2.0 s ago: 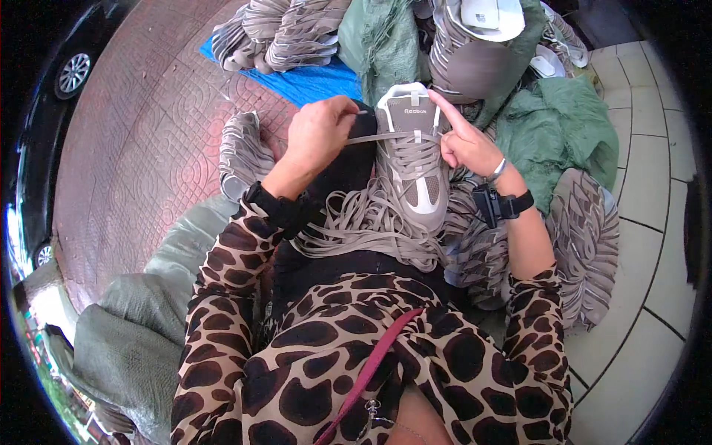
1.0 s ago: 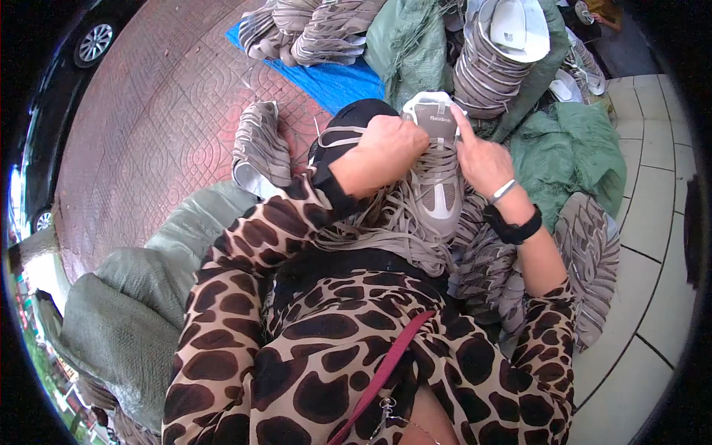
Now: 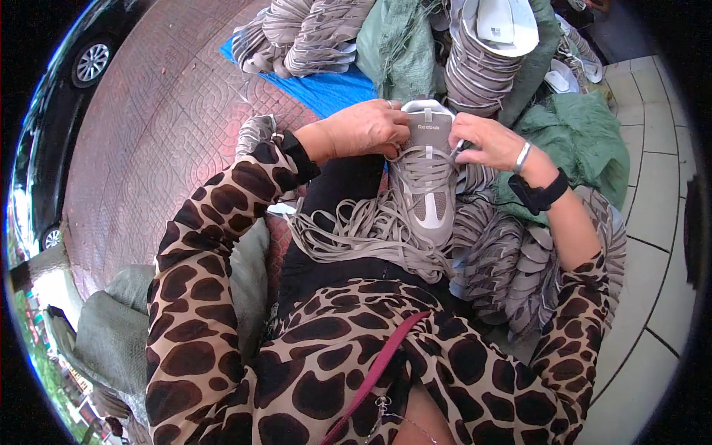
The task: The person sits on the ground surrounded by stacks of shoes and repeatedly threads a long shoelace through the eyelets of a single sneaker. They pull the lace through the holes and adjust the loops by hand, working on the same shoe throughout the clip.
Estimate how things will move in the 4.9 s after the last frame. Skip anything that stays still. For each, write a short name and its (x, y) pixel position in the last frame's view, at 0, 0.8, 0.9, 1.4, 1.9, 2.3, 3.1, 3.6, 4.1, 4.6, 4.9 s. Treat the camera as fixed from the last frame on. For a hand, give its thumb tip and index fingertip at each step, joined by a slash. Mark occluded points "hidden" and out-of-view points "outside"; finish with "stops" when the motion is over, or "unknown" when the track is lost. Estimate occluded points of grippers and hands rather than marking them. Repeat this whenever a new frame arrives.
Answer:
grey-and-white sneaker upper: (426, 175) (428, 168) (428, 168) (428, 168) (429, 169) (430, 171) (440, 181) (433, 173) stops
long grey shoelace: (425, 167) (430, 156) (427, 154) (426, 162) (428, 159) (431, 158) (453, 100) (454, 93) (425, 160) stops
left hand: (391, 155)/(396, 141) (425, 52)/(417, 56) (424, 45)/(414, 44) (456, 22)/(461, 37) (405, 158)/(401, 136) (408, 136)/(400, 134) (446, 164)/(451, 147) (436, 128)/(434, 122) (427, 226)/(440, 213) (430, 92)/(430, 97) (405, 40)/(424, 67)
right hand: (462, 163)/(459, 144) (443, 34)/(435, 41) (429, 39)/(424, 48) (468, 23)/(446, 28) (466, 53)/(445, 61) (476, 60)/(452, 68) (472, 61)/(449, 69) (475, 61)/(452, 69) (466, 28)/(451, 35) outside/(433, 1) (431, 19)/(442, 37)

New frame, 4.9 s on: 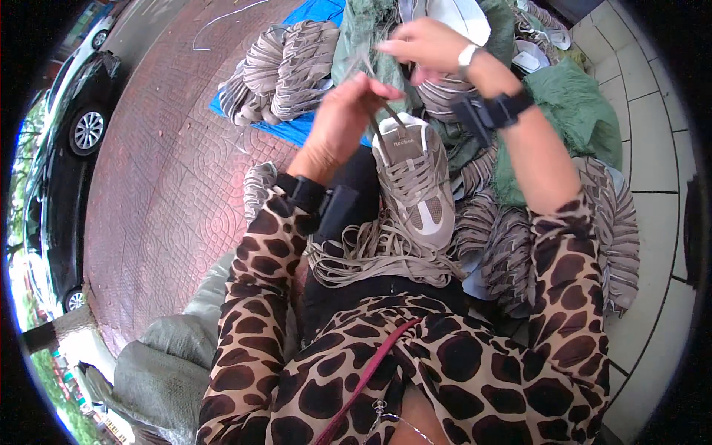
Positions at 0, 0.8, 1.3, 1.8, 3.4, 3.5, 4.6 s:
left hand: (361, 73)/(383, 93) (203, 189)/(205, 178) (364, 169)/(361, 162) (371, 170)/(371, 178) (390, 132)/(389, 133) (387, 112)/(387, 113) (332, 108)/(339, 116)
right hand: (379, 46)/(396, 58) (596, 173)/(591, 165) (452, 147)/(448, 139) (434, 150)/(421, 131) (420, 126)/(424, 129) (414, 107)/(416, 112) (502, 85)/(490, 87)

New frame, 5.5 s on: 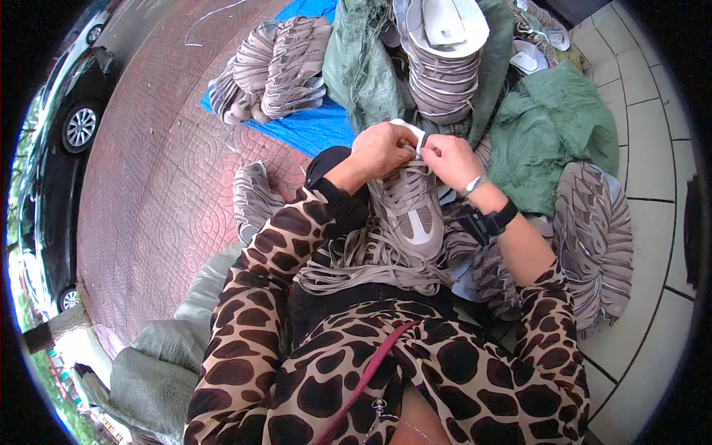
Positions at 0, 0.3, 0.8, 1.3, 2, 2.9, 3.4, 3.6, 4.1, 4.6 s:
grey-and-white sneaker upper: (407, 194) (408, 190) (405, 190) (393, 197) (399, 197) stops
long grey shoelace: (405, 181) (405, 175) (396, 177) (367, 181) (375, 197) (392, 177) (383, 181) (378, 180) (376, 183) (387, 187)
left hand: (410, 154)/(412, 146) (360, 126)/(359, 119) (277, 116)/(291, 120) (268, 132)/(278, 121) (357, 166)/(356, 169) (370, 165)/(369, 156) (380, 160)/(376, 166) (379, 146)/(373, 151) (377, 174)/(374, 168) (351, 118)/(342, 121)
right hand: (425, 150)/(428, 150) (439, 142)/(433, 142) (423, 140)/(423, 138) (375, 169)/(374, 162) (393, 190)/(393, 185) (394, 165)/(394, 163) (391, 167)/(392, 165) (391, 170)/(391, 167) (389, 171)/(391, 170) (386, 179)/(387, 174)

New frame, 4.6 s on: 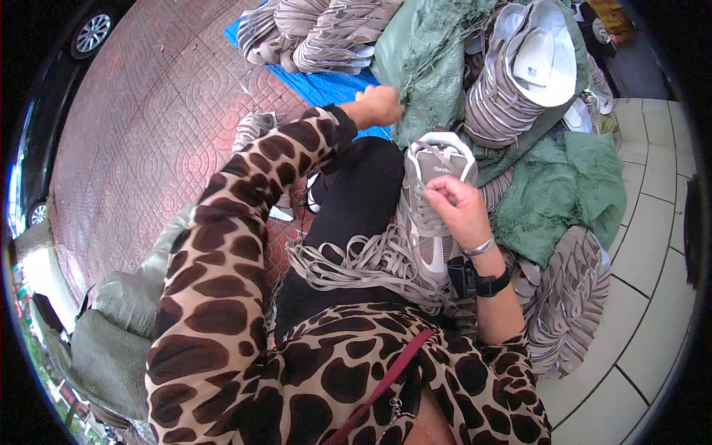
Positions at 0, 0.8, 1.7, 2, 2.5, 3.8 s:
grey-and-white sneaker upper: (434, 214) (443, 218) (456, 172) (418, 120) (426, 235) (456, 174)
long grey shoelace: (425, 202) (440, 213) hidden hidden hidden hidden
grey-and-white sneaker upper: hidden hidden (437, 201) (506, 173) (452, 158) (622, 221)
left hand: (399, 106)/(386, 105) (429, 276)/(440, 262) (435, 187)/(435, 163) (347, 104)/(353, 99) (414, 272)/(440, 253) (434, 210)/(439, 177)
right hand: (428, 194)/(429, 189) (457, 234)/(454, 229) (459, 205)/(450, 199) (512, 196)/(506, 188) (479, 185)/(472, 178) (637, 247)/(638, 237)

